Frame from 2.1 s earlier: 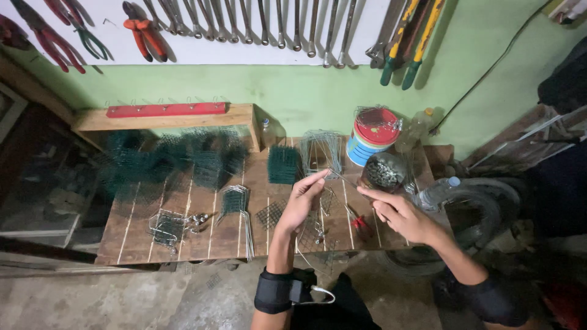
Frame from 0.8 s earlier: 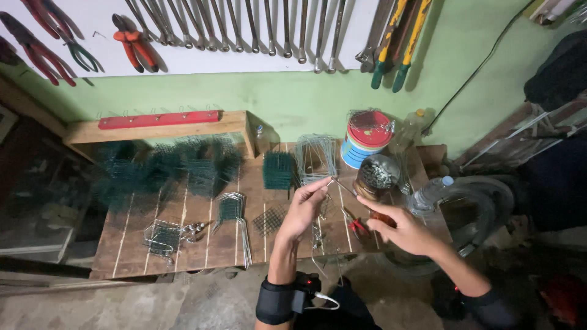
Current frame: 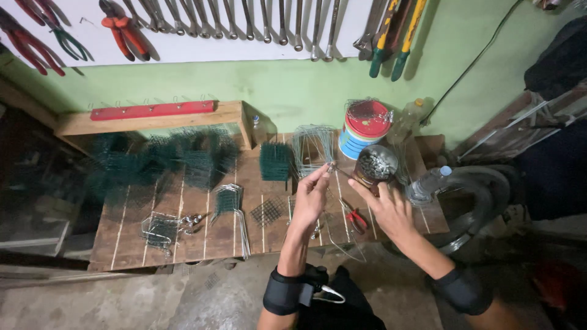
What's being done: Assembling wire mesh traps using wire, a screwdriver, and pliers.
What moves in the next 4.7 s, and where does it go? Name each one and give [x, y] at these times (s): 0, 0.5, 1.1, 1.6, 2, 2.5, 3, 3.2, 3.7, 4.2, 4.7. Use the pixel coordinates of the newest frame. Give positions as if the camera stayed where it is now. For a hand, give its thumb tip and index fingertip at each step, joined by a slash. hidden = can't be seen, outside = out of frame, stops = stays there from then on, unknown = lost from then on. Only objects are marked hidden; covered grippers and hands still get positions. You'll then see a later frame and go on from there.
brown-handled screwdriver: [363, 186] [364, 190] [362, 196] [361, 190] [360, 196] [352, 192] [350, 200] [352, 192] [353, 185] [354, 190] [358, 176]
left hand: [327, 176]/[332, 165] [328, 176]/[337, 166] [325, 177]/[335, 169] [324, 174]/[333, 169] [324, 177]/[334, 169] [320, 178]/[330, 168] [319, 178]/[329, 170] [319, 177]/[325, 161] [317, 178]/[323, 160] [316, 175]/[322, 155] [315, 171]/[325, 165]
right hand: [379, 201]/[354, 182] [368, 205]/[357, 178] [363, 207]/[355, 180] [361, 205]/[349, 180] [363, 208]/[350, 182] [355, 208]/[343, 185] [357, 215]/[343, 190] [359, 210]/[344, 185] [372, 190]/[346, 176] [357, 204]/[346, 179] [376, 187]/[353, 174]

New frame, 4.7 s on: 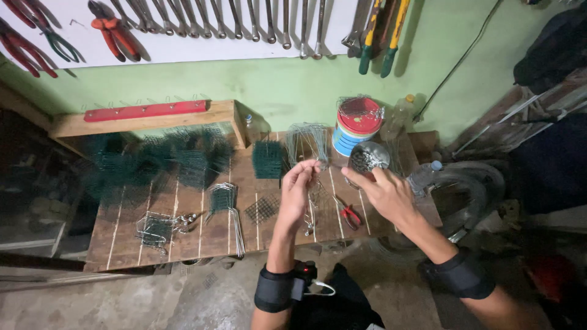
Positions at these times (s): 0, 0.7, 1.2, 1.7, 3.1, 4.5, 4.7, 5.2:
brown-handled screwdriver: [350, 173] [360, 176] [356, 170] [356, 180] [351, 185] [359, 179] [358, 186] [361, 190]
wire trap frame with mesh and spring: [321, 200] [336, 202] [339, 197] [338, 202] [338, 209] [344, 203] [346, 208] [345, 210]
left hand: [308, 169]/[318, 163] [311, 177]/[317, 166] [310, 173]/[315, 164] [311, 174]/[319, 165] [313, 176]/[319, 168] [318, 173]/[326, 166] [320, 176]/[327, 172] [320, 176]/[327, 172]
right hand: [369, 184]/[345, 171] [369, 195]/[355, 170] [375, 176]/[354, 165] [360, 196]/[347, 170] [364, 199]/[348, 174] [372, 193]/[351, 179] [369, 194]/[356, 176] [369, 207]/[357, 185]

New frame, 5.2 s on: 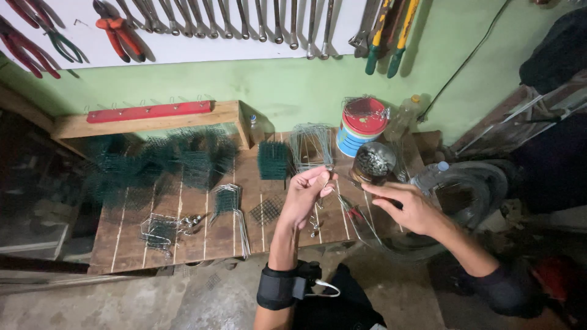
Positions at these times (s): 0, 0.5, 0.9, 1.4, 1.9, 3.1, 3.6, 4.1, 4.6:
brown-handled screwdriver: [367, 188] [367, 181] [368, 187] [364, 185] [378, 188] [362, 195] [365, 201] [365, 201] hidden
small red-handled pliers: [353, 212] [353, 212] [353, 212] [353, 212] [353, 212] [353, 212] [346, 208] [351, 162] [363, 163]
wire trap frame with mesh and spring: [350, 208] [358, 202] [353, 208] [351, 206] [369, 206] [346, 159] [342, 161] [332, 170] [335, 172]
left hand: [325, 174]/[332, 170] [329, 174]/[333, 163] [327, 180]/[333, 167] [329, 177]/[334, 166] [346, 177]/[348, 166] [354, 160]/[347, 153] [350, 163]/[345, 156] [337, 156]/[330, 145] [336, 161]/[331, 152]
right hand: [375, 205]/[363, 182] [382, 187]/[364, 177] [378, 207]/[363, 177] [371, 196]/[359, 177] [376, 205]/[372, 192] [352, 218]/[353, 202] [341, 218]/[341, 203] [346, 168]/[344, 167] [353, 168]/[354, 157]

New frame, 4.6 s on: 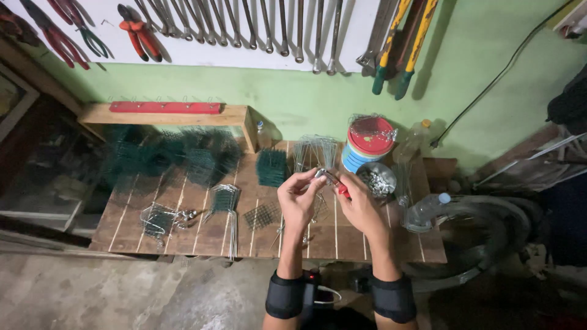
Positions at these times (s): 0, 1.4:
small red-handled pliers: [339, 187] [353, 198]
wire trap frame with mesh and spring: [317, 191] [338, 173]
left hand: [320, 179]/[317, 170] [328, 193]/[326, 189]
right hand: [336, 190]/[339, 178] [353, 191]/[338, 171]

